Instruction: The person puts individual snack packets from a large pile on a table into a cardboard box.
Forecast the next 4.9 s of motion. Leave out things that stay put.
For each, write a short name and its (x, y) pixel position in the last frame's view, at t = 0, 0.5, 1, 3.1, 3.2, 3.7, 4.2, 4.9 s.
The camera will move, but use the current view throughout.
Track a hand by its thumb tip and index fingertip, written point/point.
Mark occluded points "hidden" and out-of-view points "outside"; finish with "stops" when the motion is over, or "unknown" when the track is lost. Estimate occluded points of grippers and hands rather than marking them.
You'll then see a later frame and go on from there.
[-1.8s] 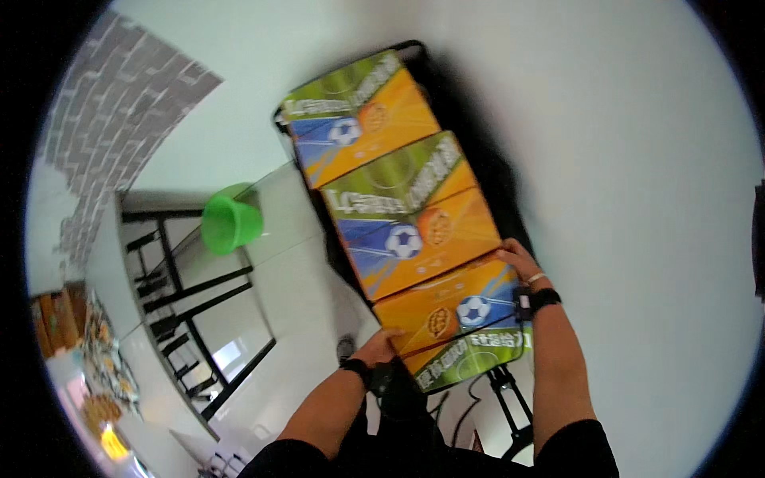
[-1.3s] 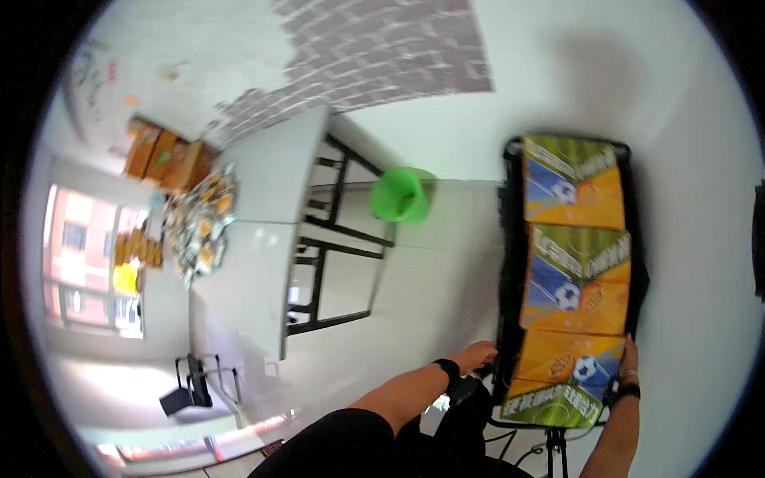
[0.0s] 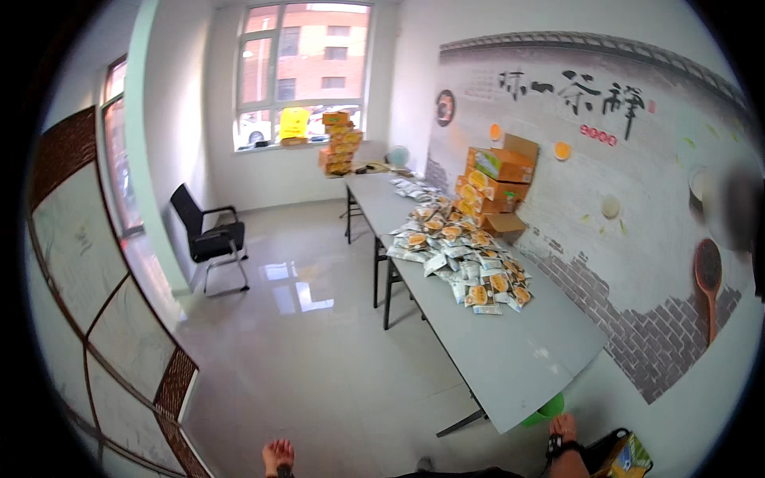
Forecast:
open orange and green cardboard box: (502, 163) (502, 163) (502, 163) (505, 165) (506, 164) (505, 157) (444, 148) (362, 197)
left hand: (274, 444)/(276, 447) (249, 396)/(256, 393) (261, 339)/(266, 336) (311, 213)/(313, 212) (315, 211)/(318, 210) (319, 208)/(322, 207) (320, 198)/(323, 198) (337, 184)/(336, 188)
right hand: (567, 413)/(561, 414) (510, 327)/(504, 329) (497, 279)/(493, 282) (523, 168)/(532, 180) (524, 169)/(532, 181) (527, 170)/(530, 179) (465, 154)/(470, 160) (392, 190)/(392, 195)

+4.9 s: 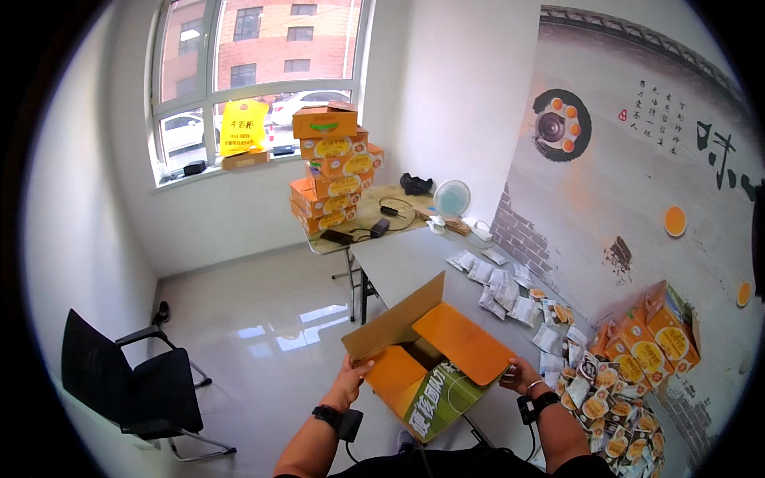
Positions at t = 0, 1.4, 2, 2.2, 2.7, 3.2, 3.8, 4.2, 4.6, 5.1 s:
open orange and green cardboard box: (433, 368) (422, 307) (421, 300) (425, 297) (432, 300) (435, 307) (436, 304) (431, 294) (412, 291) (416, 287)
left hand: (371, 360)/(363, 352) (364, 299)/(369, 304) (365, 297)/(369, 304) (367, 296)/(372, 304) (365, 299)/(371, 307) (361, 290)/(357, 294) (429, 311)/(425, 308) (416, 287)/(415, 285) (366, 309)/(369, 299) (388, 324)/(404, 306)
right hand: (511, 359)/(506, 363) (484, 301)/(481, 308) (478, 299)/(483, 297) (422, 305)/(428, 299) (461, 302)/(468, 298) (436, 358)/(456, 340) (427, 363)/(454, 337) (424, 354)/(452, 329) (414, 336)/(438, 313) (417, 342)/(438, 318)

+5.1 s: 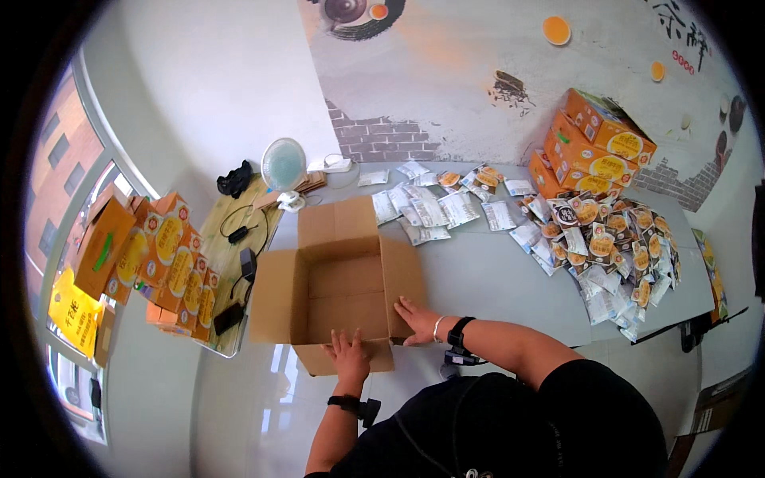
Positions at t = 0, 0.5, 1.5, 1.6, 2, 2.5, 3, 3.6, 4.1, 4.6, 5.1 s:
open orange and green cardboard box: (343, 293) (341, 293) (327, 290) (328, 291) (327, 289) (331, 286) stops
brown and white snack packet: (430, 213) (430, 213) (428, 211) (428, 210) (447, 208) (434, 245) (387, 285) (367, 287) (344, 273) (337, 269) (339, 266)
left hand: (366, 358)/(359, 329) (394, 336)/(393, 316) (367, 344)/(371, 333) (366, 344)/(369, 333) (366, 341)/(365, 331) (362, 302)/(363, 299) (357, 292)/(375, 289) (357, 298)/(361, 289) (337, 279)/(342, 273) (334, 272)/(339, 272) (339, 281)/(333, 272)
right hand: (407, 343)/(397, 303) (405, 327)/(395, 306) (426, 232)/(419, 216) (427, 230)/(421, 213) (458, 204)/(455, 201) (459, 241)/(447, 238) (416, 271)/(404, 274) (383, 306)/(382, 303) (414, 299)/(413, 299) (475, 295)/(471, 298) (496, 298)/(490, 301)

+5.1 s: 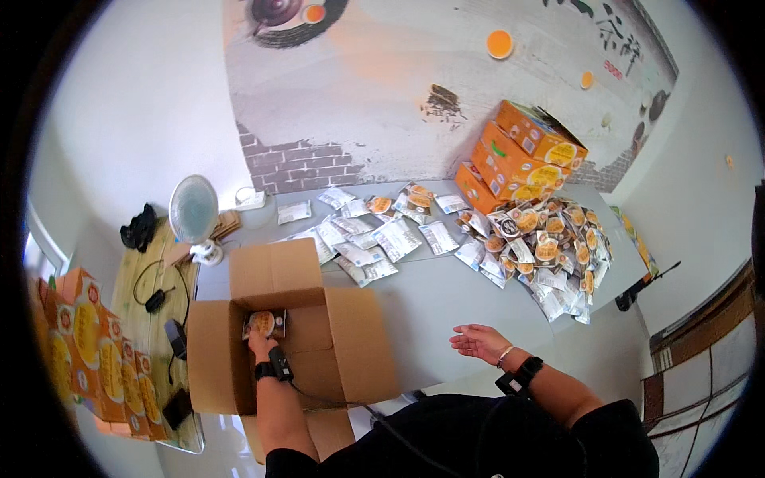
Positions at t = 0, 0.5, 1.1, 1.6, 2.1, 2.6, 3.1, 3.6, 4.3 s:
brown and white snack packet: (265, 324) (242, 337) (257, 332) stops
brown and white snack packet: (396, 240) (396, 240) (396, 240) (396, 240) (381, 238) (406, 233) (412, 302) (415, 361) (395, 339)
left hand: (270, 340)/(260, 332) (239, 349)/(245, 348) (279, 395)/(284, 387) (284, 431)/(288, 421) (288, 435)/(291, 424) (304, 392)/(314, 385) (362, 348)/(382, 349) (395, 351)/(414, 352) (392, 348)/(387, 332)
right hand: (466, 329)/(456, 331) (451, 311)/(440, 316) (414, 274)/(410, 278) (390, 253)/(389, 256) (387, 240)/(386, 244) (411, 243)/(408, 248) (434, 294)/(426, 298) (443, 338)/(430, 334) (420, 351)/(413, 342)

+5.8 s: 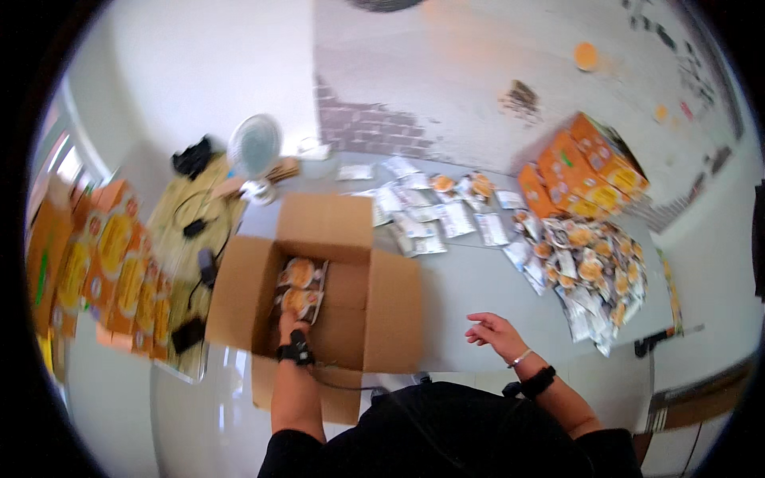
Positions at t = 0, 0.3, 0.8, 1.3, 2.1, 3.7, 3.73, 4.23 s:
brown and white snack packet: (299, 304) (292, 301) (282, 307) (298, 306) stops
brown and white snack packet: (480, 189) (480, 189) (480, 189) (480, 189) (480, 189) (483, 279) (482, 283) (448, 328)
left hand: (302, 321)/(298, 317) (292, 311)/(290, 313) (274, 310)/(274, 310) (297, 312)/(305, 307) (338, 357)/(345, 347) (394, 314)/(405, 310) (399, 314)/(411, 310) (430, 328)/(434, 314)
right hand: (477, 327)/(470, 320) (479, 326)/(472, 320) (477, 310)/(468, 306) (490, 262)/(482, 263) (472, 211)/(466, 213) (496, 283)/(493, 281) (495, 286)/(492, 285) (472, 323)/(473, 324)

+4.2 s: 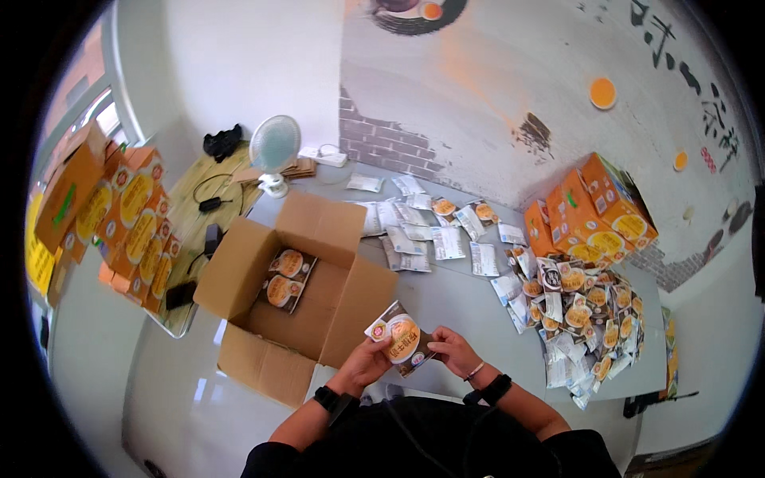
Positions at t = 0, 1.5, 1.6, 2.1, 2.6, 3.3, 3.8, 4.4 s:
brown and white snack packet: (402, 338) (276, 312) (265, 317) (273, 317) stops
brown and white snack packet: (520, 257) (520, 257) (520, 257) (520, 257) (520, 257) (520, 257) (520, 260) (509, 277)
left hand: (390, 336)/(399, 325) (278, 305)/(271, 308) (268, 304)/(265, 306) (260, 299)/(270, 297) (284, 304)/(293, 300) (308, 348)/(315, 342) (313, 355)/(320, 349) (325, 335)/(332, 331)
right hand: (434, 342)/(435, 344) (462, 341)/(453, 342) (457, 340)/(447, 342) (457, 329)/(448, 330) (495, 302)/(488, 303) (505, 274)/(499, 275) (509, 271)/(500, 272) (501, 290)/(498, 292)

